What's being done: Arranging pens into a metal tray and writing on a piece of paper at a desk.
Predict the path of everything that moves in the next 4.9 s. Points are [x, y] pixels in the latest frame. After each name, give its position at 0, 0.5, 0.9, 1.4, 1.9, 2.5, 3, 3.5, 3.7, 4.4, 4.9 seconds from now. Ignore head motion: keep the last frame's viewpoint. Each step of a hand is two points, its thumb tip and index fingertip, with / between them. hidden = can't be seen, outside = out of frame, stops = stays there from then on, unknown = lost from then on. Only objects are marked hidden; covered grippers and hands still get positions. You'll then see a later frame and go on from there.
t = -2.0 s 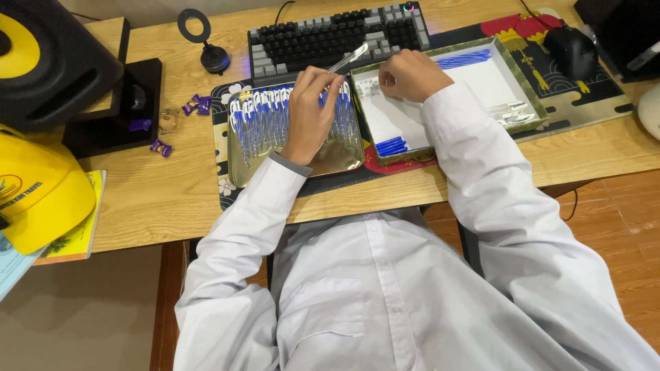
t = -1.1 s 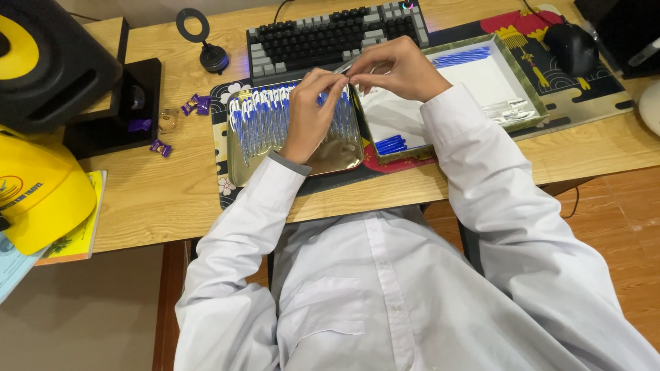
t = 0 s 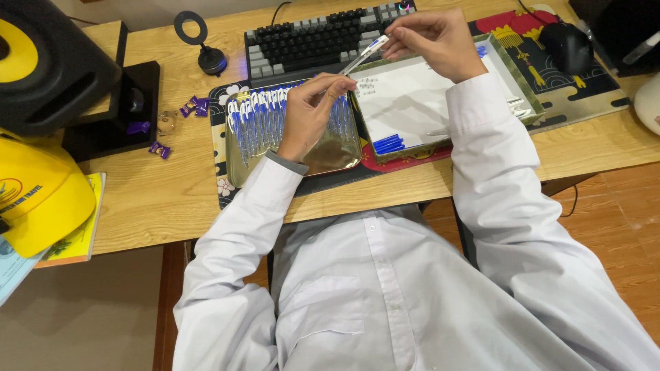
thin blue ink refill: hidden hidden hidden hidden [447, 68] hidden hidden [446, 43] [438, 30] [435, 34] [431, 42]
left hand: [346, 83]/[355, 85] [354, 89]/[362, 65] [344, 84]/[351, 72] [343, 82]/[350, 72] [343, 83]/[349, 69] [343, 83]/[351, 71] [343, 83]/[353, 72] [341, 82]/[352, 72] stops
right hand: [391, 32]/[385, 34] [394, 37]/[388, 34] [419, 22]/[408, 25] [455, 66]/[453, 59] [452, 68]/[451, 66] [451, 70]/[447, 64] [450, 73]/[450, 66] [447, 50]/[447, 46] [439, 30]/[440, 27] [433, 31]/[434, 32] [429, 41]/[427, 41]

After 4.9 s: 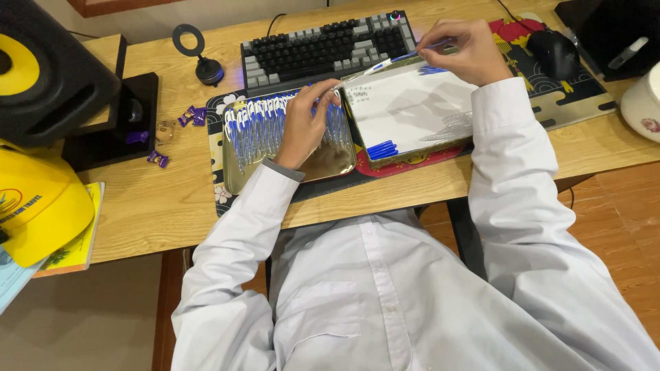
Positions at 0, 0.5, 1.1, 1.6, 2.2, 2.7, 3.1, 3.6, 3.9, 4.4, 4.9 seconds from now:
clear pen barrel with white clip: [358, 75] [362, 75] [340, 61] [344, 63] [349, 65] [354, 65] [366, 78] [363, 77] [365, 79] [366, 87] [365, 89]
blue pen plunger: hidden hidden hidden hidden hidden [395, 85] [416, 46] [416, 48] [415, 51] [412, 54] [397, 66]
left hand: [332, 94]/[341, 82] [339, 94]/[346, 85] [333, 92]/[341, 81] [338, 91]/[343, 82] [339, 92]/[342, 83] [340, 93]/[347, 84] [346, 100]/[352, 91] [343, 97]/[349, 87] [343, 97]/[348, 90] [350, 104]/[357, 106] [351, 106]/[359, 107]
right hand: [419, 50]/[417, 51] [432, 24]/outside [378, 146]/[370, 137] [379, 149]/[374, 145] [385, 151]/[379, 149] [391, 89]/[387, 88] [409, 49]/[407, 46] [410, 51]/[408, 51] [409, 53]/[406, 55] [394, 65]/[380, 64] [401, 60]/[379, 76]

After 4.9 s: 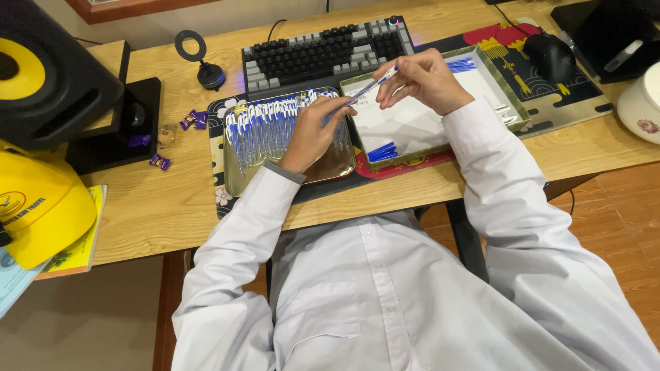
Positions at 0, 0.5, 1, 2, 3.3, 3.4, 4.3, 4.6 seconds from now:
clear pen barrel with white clip: [362, 93] [361, 92] [363, 92] [361, 96] [301, 105] [302, 106] hidden hidden
left hand: [348, 109]/[356, 110] [344, 105]/[351, 95] [349, 110]/[356, 104] [347, 116]/[354, 112] [314, 121]/[296, 102] [316, 112]/[300, 92] [340, 115]/[333, 105] [346, 123]/[337, 117]
right hand: [396, 64]/[376, 79] [396, 73]/[382, 84] [369, 83]/[361, 90] [364, 84]/[362, 95] [398, 69]/[395, 67] [399, 69]/[396, 68] [401, 67]/[398, 63] [415, 57]/[411, 55]

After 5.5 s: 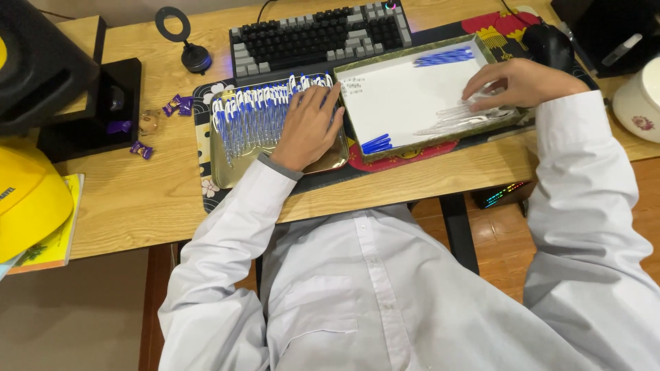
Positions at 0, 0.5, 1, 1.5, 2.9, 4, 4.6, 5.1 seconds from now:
clear pen barrel with white clip: [466, 105] [469, 110] [472, 98] [353, 77] [333, 59] [334, 62] [340, 62] [345, 65]
left hand: [341, 111]/[340, 86] [325, 96]/[326, 74] [318, 92]/[318, 73] [340, 99]/[342, 87] [315, 84]/[316, 70] [316, 83]/[317, 71] [326, 91]/[330, 82] [328, 91]/[333, 86]
right hand: [474, 109]/[464, 102] [475, 117]/[467, 112] [476, 99]/[468, 100] [346, 88]/[345, 88] [368, 31]/[369, 29] [366, 42]/[364, 41] [365, 71]/[359, 42] [434, 69]/[433, 61]

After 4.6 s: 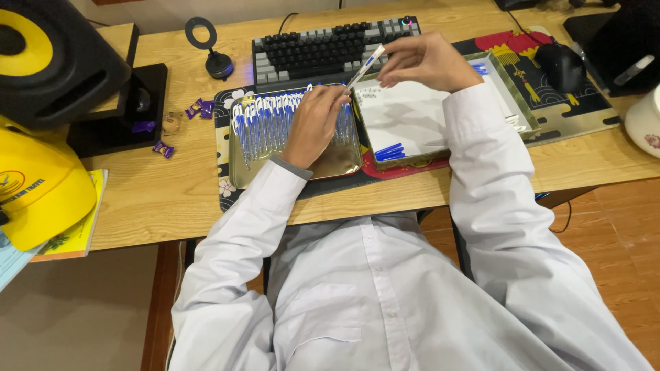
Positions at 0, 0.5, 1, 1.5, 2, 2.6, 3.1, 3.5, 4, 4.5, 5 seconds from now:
clear pen barrel with white clip: [360, 73] [364, 76] [365, 80] [368, 82] [368, 85] [364, 84] [363, 84] [362, 89] [368, 95] [358, 73] [361, 78]
thin blue ink refill: hidden hidden hidden hidden [452, 65] [420, 60] [420, 63] [412, 68] [380, 90] hidden hidden
right hand: [383, 82]/[378, 55] [449, 83]/[448, 76] [449, 87]/[444, 82] [451, 79]/[446, 73] [443, 67]/[445, 61] [410, 62]/[409, 58] [409, 65]/[408, 62] [409, 71]/[404, 67] [386, 99]/[374, 62] [384, 117]/[388, 119] [401, 154]/[396, 146]

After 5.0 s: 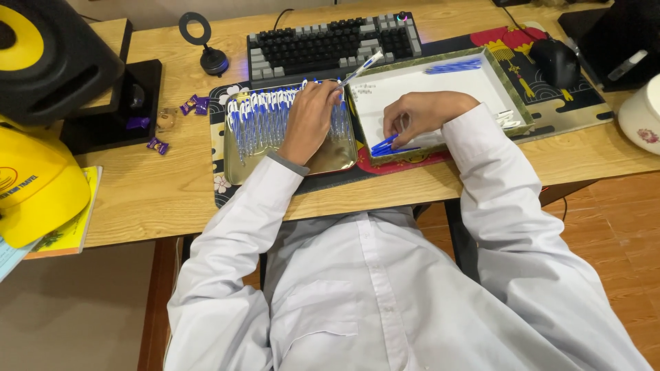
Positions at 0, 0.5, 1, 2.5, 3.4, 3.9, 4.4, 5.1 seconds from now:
clear pen barrel with white clip: [355, 73] [356, 76] [356, 77] [361, 86] [365, 92] [361, 99] [361, 98] [366, 96]
blue pen plunger: [389, 141] [384, 143] [412, 47] [400, 65] [397, 65] [395, 80] [388, 80] [395, 72]
left hand: [335, 94]/[342, 96] [337, 94]/[342, 95] [337, 96]/[344, 87] [343, 102]/[347, 91] [354, 111]/[357, 96] [355, 113]/[362, 100] stops
right hand: [395, 150]/[390, 141] [389, 148]/[381, 145] [420, 51]/[415, 42] [405, 60]/[399, 62] [390, 62]/[388, 72] [398, 67]/[366, 92] [391, 74]/[368, 88] [371, 89]/[361, 96]

